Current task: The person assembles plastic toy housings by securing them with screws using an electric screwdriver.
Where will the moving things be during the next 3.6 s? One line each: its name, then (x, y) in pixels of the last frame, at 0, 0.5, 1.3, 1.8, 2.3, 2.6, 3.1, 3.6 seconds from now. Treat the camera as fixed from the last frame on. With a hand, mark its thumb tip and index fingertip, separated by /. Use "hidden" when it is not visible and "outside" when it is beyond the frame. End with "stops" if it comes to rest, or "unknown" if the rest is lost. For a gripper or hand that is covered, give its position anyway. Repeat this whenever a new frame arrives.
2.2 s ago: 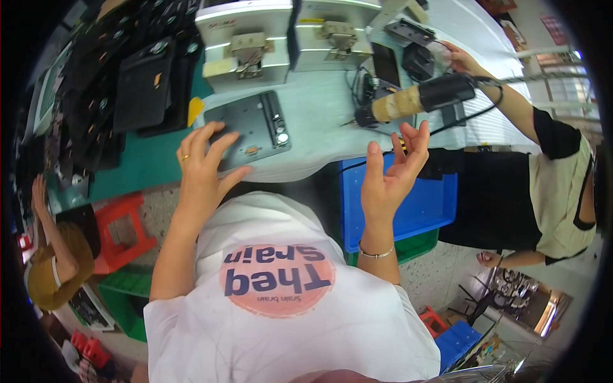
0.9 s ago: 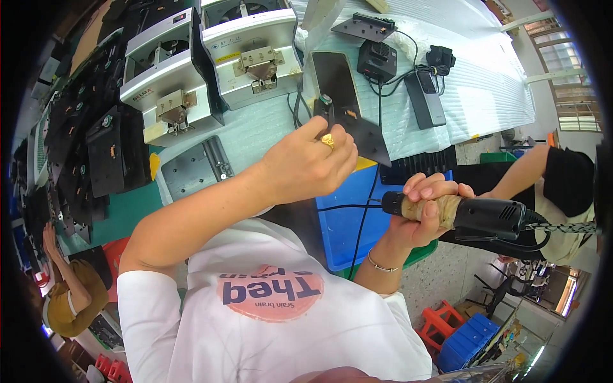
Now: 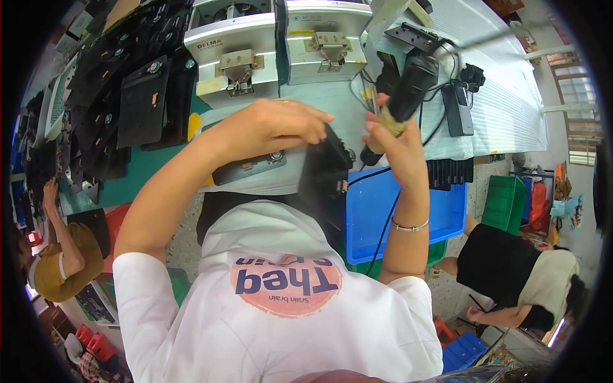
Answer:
black electric screwdriver with taped grip: (400, 107) (432, 146) (402, 170) (445, 162) (440, 142) (426, 133) (411, 151) (453, 150)
black plastic toy housing: (324, 172) (338, 143) (348, 111) (343, 130) (341, 130) (330, 127) stops
small copper-coloured part: hidden hidden (341, 136) (348, 149) (343, 150) hidden hidden hidden
left hand: (303, 143)/(307, 141) (314, 105)/(328, 102) (327, 117)/(332, 81) (329, 167)/(344, 125) (326, 149)/(330, 114) (385, 110)/(399, 74) (426, 141)/(429, 102) (372, 139)/(378, 104)
right hand: (368, 127)/(379, 103) (399, 140)/(423, 117) (365, 162)/(385, 136) (443, 177)/(454, 132) (449, 162)/(468, 125) (427, 149)/(449, 115) (445, 161)/(394, 109) (425, 135)/(465, 111)

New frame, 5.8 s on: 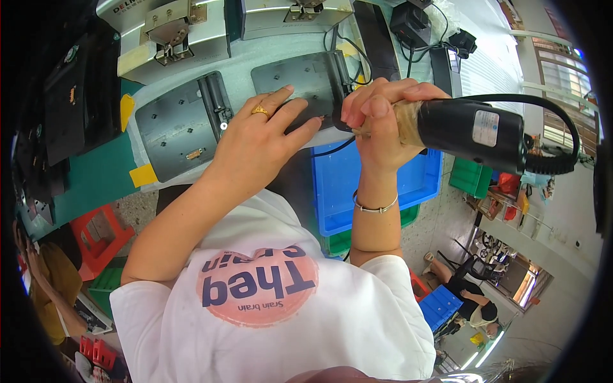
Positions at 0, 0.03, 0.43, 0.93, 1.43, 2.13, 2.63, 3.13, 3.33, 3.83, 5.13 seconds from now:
black electric screwdriver with taped grip: (426, 124) (425, 127) (422, 128) (430, 131) (438, 145) (424, 148) (411, 138) (417, 136) (429, 147) (446, 162) (421, 128)
left hand: (297, 139)/(312, 123) (297, 139)/(312, 123) (297, 140)/(311, 123) (297, 139)/(314, 122) (299, 138)/(308, 118) (302, 139)/(308, 117) (303, 138)/(306, 119) (304, 138)/(309, 118) (307, 132)/(309, 120) (311, 137)/(315, 126) (308, 131)/(309, 125)
right hand: (367, 104)/(415, 77) (368, 102)/(414, 78) (358, 100)/(428, 67) (370, 105)/(427, 86) (383, 114)/(437, 100) (376, 117)/(429, 96) (352, 115)/(410, 87) (359, 114)/(419, 82) (390, 126)/(440, 93) (424, 146)/(465, 119) (366, 104)/(413, 83)

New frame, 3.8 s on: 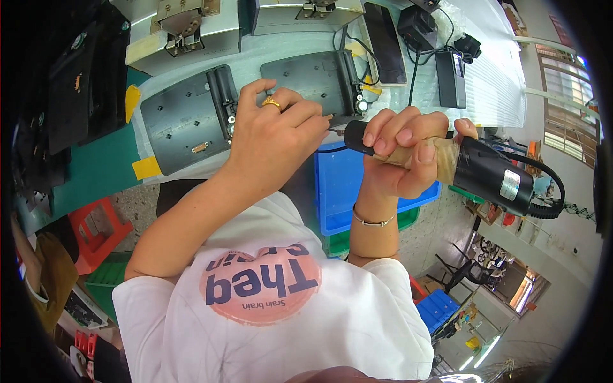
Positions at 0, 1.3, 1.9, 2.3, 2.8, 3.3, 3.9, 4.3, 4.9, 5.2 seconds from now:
black electric screwdriver with taped grip: (450, 161) (427, 128) (432, 144) (437, 152) (437, 149) (440, 151) (409, 97) (422, 119) (423, 141) (429, 132)
right hand: (430, 144)/(470, 120) (374, 102)/(420, 84) (385, 117)/(436, 105) (392, 121)/(437, 108) (397, 120)/(436, 104) (399, 120)/(447, 101) (333, 118)/(386, 25) (365, 101)/(425, 71) (366, 114)/(420, 98) (377, 106)/(432, 91)

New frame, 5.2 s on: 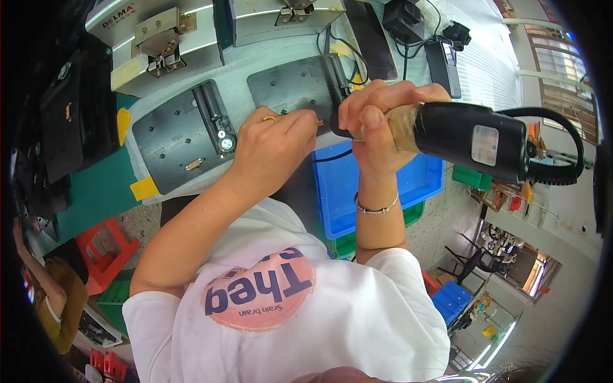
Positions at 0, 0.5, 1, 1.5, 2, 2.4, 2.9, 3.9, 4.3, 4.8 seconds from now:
black electric screwdriver with taped grip: (421, 128) (450, 157) (443, 149) (430, 139) (423, 139) (432, 145) (439, 138) (446, 158) stops
left hand: (306, 132)/(304, 132) (314, 128)/(310, 125) (313, 188)/(309, 179) (295, 136)/(310, 122) (294, 139)/(313, 127) (302, 133)/(311, 123) (307, 120)/(304, 116) (317, 161)/(314, 126) (318, 165)/(320, 128) (312, 165)/(306, 106)
right hand: (365, 107)/(421, 84) (424, 126)/(472, 112) (409, 125)/(451, 103) (382, 112)/(434, 92) (375, 115)/(432, 84) (383, 116)/(425, 104) (420, 111)/(447, 102) (422, 134)/(456, 115) (425, 136)/(454, 115) (417, 135)/(446, 110)

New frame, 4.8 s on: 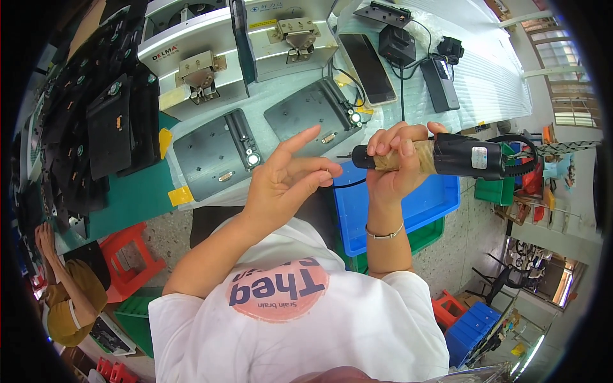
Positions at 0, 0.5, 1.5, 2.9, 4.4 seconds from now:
black electric screwdriver with taped grip: (432, 157) (428, 152) (432, 151) (436, 148) (422, 140)
left hand: (322, 175)/(315, 127) (320, 171)/(316, 127) (339, 213)/(337, 212) (333, 200)/(345, 194) (315, 143)/(314, 137)
right hand: (406, 140)/(432, 117) (399, 136)/(425, 114) (405, 134)/(431, 117) (410, 131)/(433, 114) (397, 119)/(421, 107)

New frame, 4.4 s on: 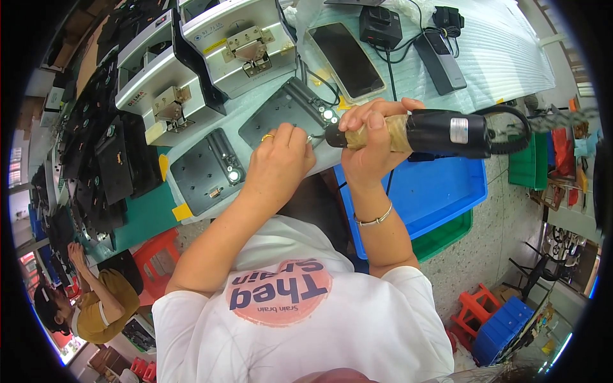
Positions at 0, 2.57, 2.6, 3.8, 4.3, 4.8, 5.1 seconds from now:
black electric screwdriver with taped grip: (410, 132) (426, 128) (426, 133) (427, 175) (409, 168) (413, 175) (426, 154)
small copper-coloured part: hidden (312, 156) (312, 159) (311, 186) hidden hidden hidden
left hand: (303, 148)/(299, 143) (304, 164)/(303, 155) (305, 167)/(304, 159) (306, 192)/(301, 185) (298, 202)/(308, 184) (311, 209)/(312, 199) (303, 199)/(304, 192)
right hand: (374, 113)/(405, 92) (380, 122)/(419, 75) (379, 125)/(415, 73) (388, 173)/(431, 112) (371, 173)/(408, 110) (383, 192)/(420, 124) (392, 157)/(433, 108)

